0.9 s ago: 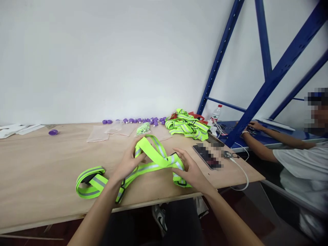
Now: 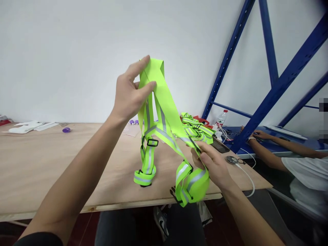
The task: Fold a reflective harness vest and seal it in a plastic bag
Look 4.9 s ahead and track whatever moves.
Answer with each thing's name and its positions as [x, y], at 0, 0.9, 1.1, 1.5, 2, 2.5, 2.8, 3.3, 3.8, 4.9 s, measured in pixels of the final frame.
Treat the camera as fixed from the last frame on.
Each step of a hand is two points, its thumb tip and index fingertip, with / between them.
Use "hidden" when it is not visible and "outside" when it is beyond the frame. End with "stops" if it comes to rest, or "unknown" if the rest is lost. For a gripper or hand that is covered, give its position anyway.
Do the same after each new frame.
neon green reflective harness vest: [163, 133] [162, 133] [159, 134] [158, 139] [161, 138] [161, 143] [162, 143] [160, 140] [155, 133] [149, 122]
left hand: [161, 84]/[155, 57] [164, 81]/[173, 79] [163, 93]/[161, 99] [154, 113]/[149, 124] [153, 115]/[157, 115] [156, 130]/[154, 131] [150, 117]/[147, 119] [148, 110]/[151, 105] [127, 99]/[126, 96] [117, 90]/[125, 90]
right hand: [195, 153]/[190, 146] [183, 96]/[177, 99] [163, 109]/[162, 104] [162, 116]/[154, 120] [152, 123]/[151, 118] [156, 130]/[151, 123] [162, 120]/[158, 110] [157, 129]/[153, 113] [165, 135]/[166, 132] [169, 127]/[166, 112]

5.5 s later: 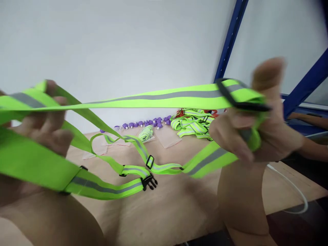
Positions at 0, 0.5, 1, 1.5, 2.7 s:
neon green reflective harness vest: [133, 140] [138, 165] [140, 165] [148, 172] [115, 203]
right hand: [247, 105]/[259, 69] [169, 126]/[160, 124] [171, 147]/[167, 149] [194, 161]/[190, 156] [232, 185]/[221, 178]

